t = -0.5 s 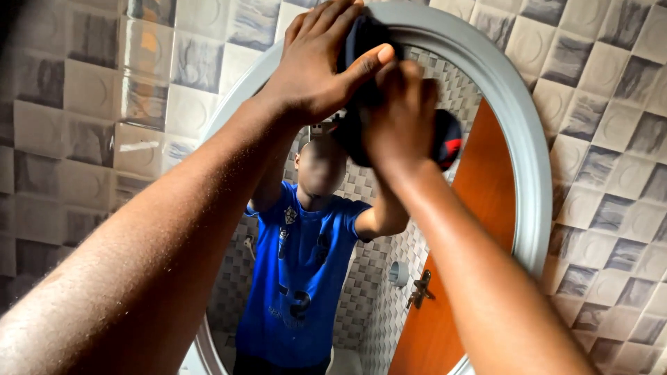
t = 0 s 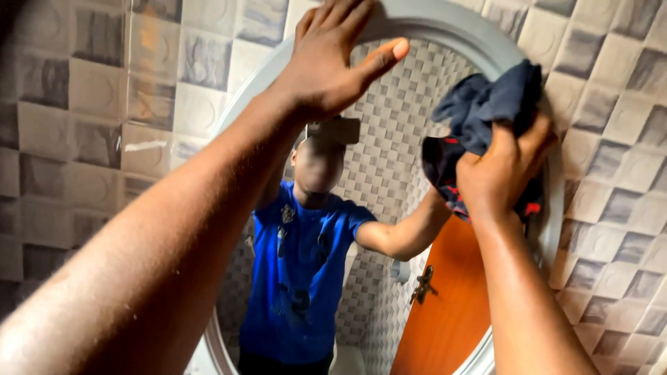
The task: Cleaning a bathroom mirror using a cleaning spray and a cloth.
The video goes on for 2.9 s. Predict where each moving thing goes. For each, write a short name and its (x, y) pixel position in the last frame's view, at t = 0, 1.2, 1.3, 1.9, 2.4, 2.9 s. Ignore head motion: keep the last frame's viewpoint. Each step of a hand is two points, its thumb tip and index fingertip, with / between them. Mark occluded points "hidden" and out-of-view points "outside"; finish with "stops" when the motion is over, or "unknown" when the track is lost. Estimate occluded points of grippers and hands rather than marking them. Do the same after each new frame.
dark navy cloth with red markings: (494, 130) (482, 130) (444, 97) (532, 125) (485, 125) (284, 271)
left hand: (403, 53)/outside (397, 43)/(384, 18) unknown
right hand: (488, 142)/(498, 103) (464, 145)/(478, 107) (432, 110)/(437, 72) (521, 147)/(520, 125) (467, 137)/(472, 115) (239, 291)/(241, 280)

